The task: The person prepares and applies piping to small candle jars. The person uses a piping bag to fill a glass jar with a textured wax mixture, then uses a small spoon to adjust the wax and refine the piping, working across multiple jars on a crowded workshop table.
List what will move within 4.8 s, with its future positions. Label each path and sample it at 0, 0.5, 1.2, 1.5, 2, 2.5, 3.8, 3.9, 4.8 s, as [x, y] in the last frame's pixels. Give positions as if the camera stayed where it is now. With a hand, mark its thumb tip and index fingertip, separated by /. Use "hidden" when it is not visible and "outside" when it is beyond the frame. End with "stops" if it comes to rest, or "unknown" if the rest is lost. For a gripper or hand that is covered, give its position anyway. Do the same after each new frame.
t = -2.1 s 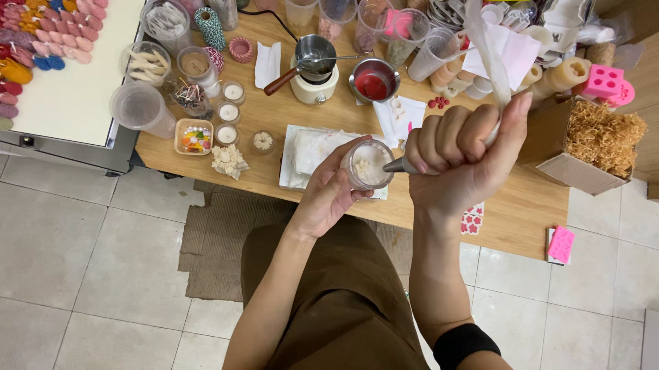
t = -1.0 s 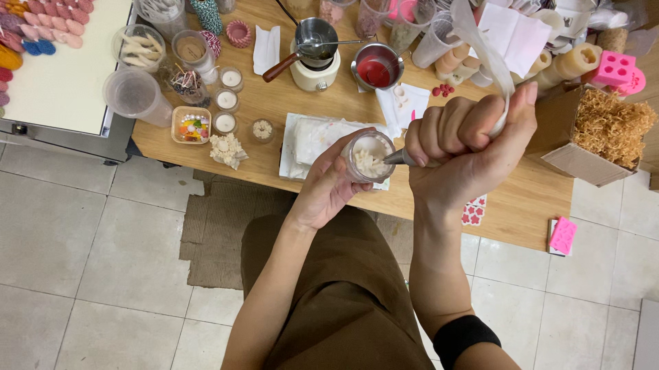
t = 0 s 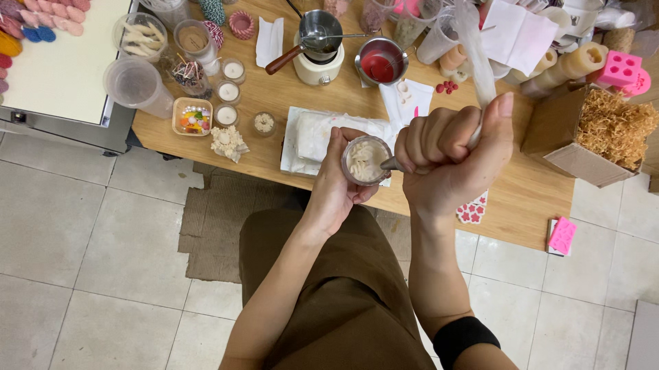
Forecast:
piping bag with metal tip: [465, 139] [469, 137] [471, 137] [501, 140] [557, 149] [524, 113] [274, 162] [277, 147] [349, 127]
small glass candle jar: [367, 160] [369, 162] [369, 162] [368, 162] [362, 160] [344, 152] [340, 136] stops
left hand: [332, 130]/[367, 147] [338, 131]/[373, 149] [340, 132]/[372, 151] [340, 131]/[371, 146] [332, 136]/[359, 128] [356, 166]/[347, 136] [243, 63]/[231, 90] [247, 58]/[231, 78] [352, 34]/[337, 45]
right hand: [516, 109]/[465, 164] [524, 105]/[467, 162] [523, 102]/[471, 158] [583, 104]/[506, 161] [630, 148]/[522, 178] [585, 85]/[532, 118] [282, 161]/[290, 196] [287, 150]/[294, 188] [350, 116]/[334, 143]

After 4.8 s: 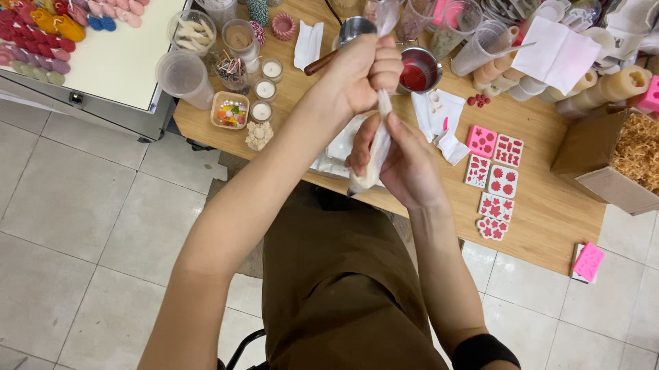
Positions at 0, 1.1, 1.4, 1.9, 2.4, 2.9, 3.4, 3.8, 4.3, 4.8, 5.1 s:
piping bag with metal tip: [382, 128] [415, 144] [486, 134] [472, 132] [485, 124] [489, 128] [529, 156] [518, 148] [508, 142] [511, 140] [514, 142]
small glass candle jar: [374, 136] [374, 136] [374, 136] [371, 145] [393, 138] [395, 143] [285, 92] [293, 96] [302, 107] [297, 101] [297, 101]
left hand: [392, 37]/[376, 47] [447, 45]/[436, 46] [360, 77]/[365, 69] [372, 168]/[360, 132] [396, 164]/[379, 128] [401, 169]/[381, 131] [290, 114]/[281, 81] [290, 121]/[294, 88] [293, 120]/[306, 108] [270, 115]/[258, 97] [264, 116]/[258, 109]
right hand: [388, 117]/[370, 142] [420, 134]/[420, 169] [502, 122]/[472, 130] [487, 115]/[459, 144] [505, 109]/[468, 140] [516, 110]/[472, 150] [566, 134]/[526, 170] [547, 132]/[515, 166] [534, 129]/[505, 161] [535, 127]/[504, 159] [541, 129]/[510, 163]

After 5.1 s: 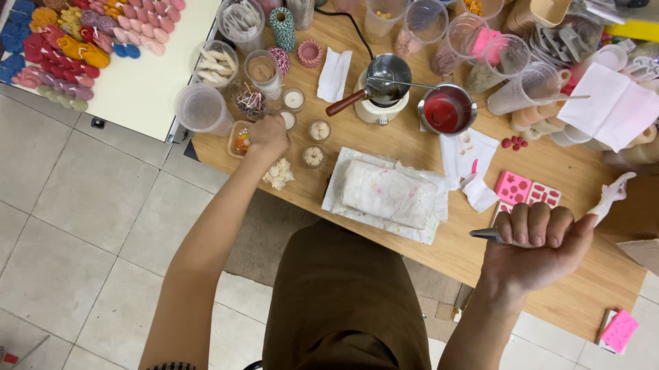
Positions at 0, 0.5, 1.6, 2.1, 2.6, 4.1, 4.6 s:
piping bag with metal tip: [556, 230] [557, 231] [549, 218] [430, 205] [427, 204] [512, 197] [502, 199]
small glass candle jar: [280, 142] [278, 141] [405, 208] [403, 216] [402, 225] [410, 228] [413, 228]
left hand: [283, 137]/[278, 128] [284, 141]/[280, 130] [409, 220]/[404, 168] [472, 120]/[471, 137] [454, 113]/[436, 118] [402, 214]/[402, 201] [400, 210]/[396, 204]
right hand: [593, 223]/[547, 253] [598, 225]/[549, 254] [581, 209]/[529, 217] [444, 209]/[428, 233] [431, 223]/[422, 252] [526, 191]/[487, 190] [518, 188]/[481, 206]

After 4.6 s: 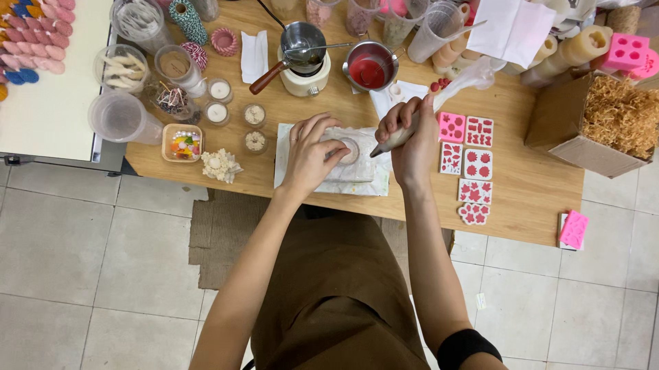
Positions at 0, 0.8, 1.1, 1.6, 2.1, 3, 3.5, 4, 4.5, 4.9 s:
piping bag with metal tip: [424, 111] [417, 112] [447, 114] [477, 138] [470, 141] [481, 145] [485, 146] [481, 153] [475, 170] [478, 173]
small glass candle jar: [346, 151] [348, 157] [371, 169] [388, 205] [395, 207] [409, 209] [411, 210] [405, 207] stops
left hand: [347, 155]/[342, 151] [361, 167]/[347, 138] [380, 186]/[363, 140] [389, 201]/[370, 154] [389, 202]/[371, 154] [392, 207]/[373, 161] [391, 210]/[374, 166] [388, 207]/[370, 163] stops
right hand: [434, 96]/[409, 123] [434, 90]/[409, 126] [484, 72]/[449, 134] [533, 102]/[467, 171] [505, 111]/[457, 175] [521, 117]/[467, 175] [529, 114]/[474, 169] [519, 126]/[470, 177] [516, 144]/[463, 195] [517, 146]/[467, 197]

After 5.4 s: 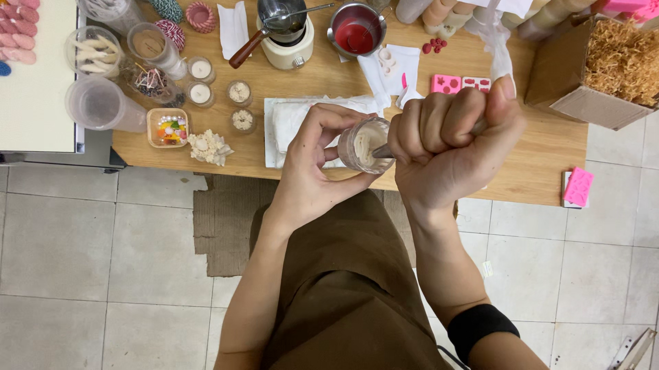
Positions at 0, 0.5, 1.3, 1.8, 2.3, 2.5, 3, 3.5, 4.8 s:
piping bag with metal tip: [474, 123] [475, 121] [475, 106] [476, 112] [470, 126] [471, 126] [477, 110] [474, 115] [476, 117]
small glass candle jar: [367, 145] [366, 146] [367, 150] [365, 146] [362, 144] [362, 143] [363, 145] [363, 146] [260, 134]
left hand: [379, 174]/[353, 124] [378, 177]/[354, 126] [378, 178]/[353, 130] [378, 174]/[349, 126] [375, 171]/[347, 124] [375, 171]/[347, 124] [375, 174]/[348, 125] [375, 174]/[350, 126] [276, 153]/[258, 118]
right hand: [518, 87]/[465, 152] [520, 88]/[463, 150] [522, 68]/[464, 133] [519, 75]/[467, 139] [509, 92]/[463, 151] [512, 91]/[464, 153] [527, 73]/[474, 136] [528, 79]/[475, 125] [499, 96]/[504, 121]

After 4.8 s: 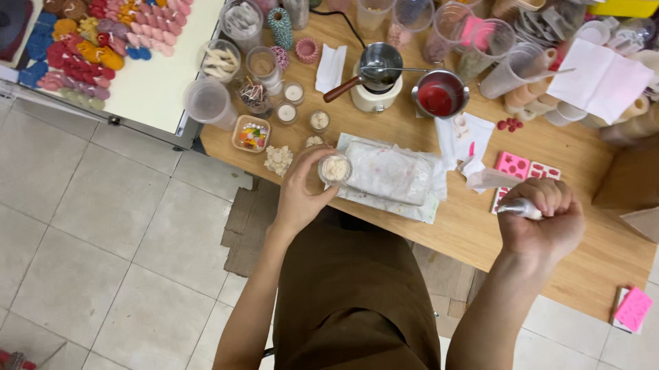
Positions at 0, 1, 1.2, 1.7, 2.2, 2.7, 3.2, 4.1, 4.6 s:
piping bag with metal tip: [535, 201] [522, 189] [516, 179] [498, 129] [412, 147] [423, 98] [411, 119] [471, 100] [511, 92]
small glass candle jar: [334, 169] [309, 99] [315, 103] [318, 102] [324, 101] stops
left hand: [337, 185]/[333, 153] [308, 112]/[315, 88] [314, 114]/[322, 93] [288, 105]/[307, 84] [447, 71]/[472, 87] [430, 17]/[423, 17] [422, 19]/[405, 23] [515, 1]/[535, 39] [564, 55]/[561, 57]
right hand: [564, 188]/[563, 214] [551, 168]/[540, 202] [563, 154]/[534, 188] [494, 148]/[468, 152] [403, 169]/[385, 169] [431, 111]/[425, 139] [412, 161]/[411, 180] [471, 123]/[448, 125] [506, 107]/[481, 98]

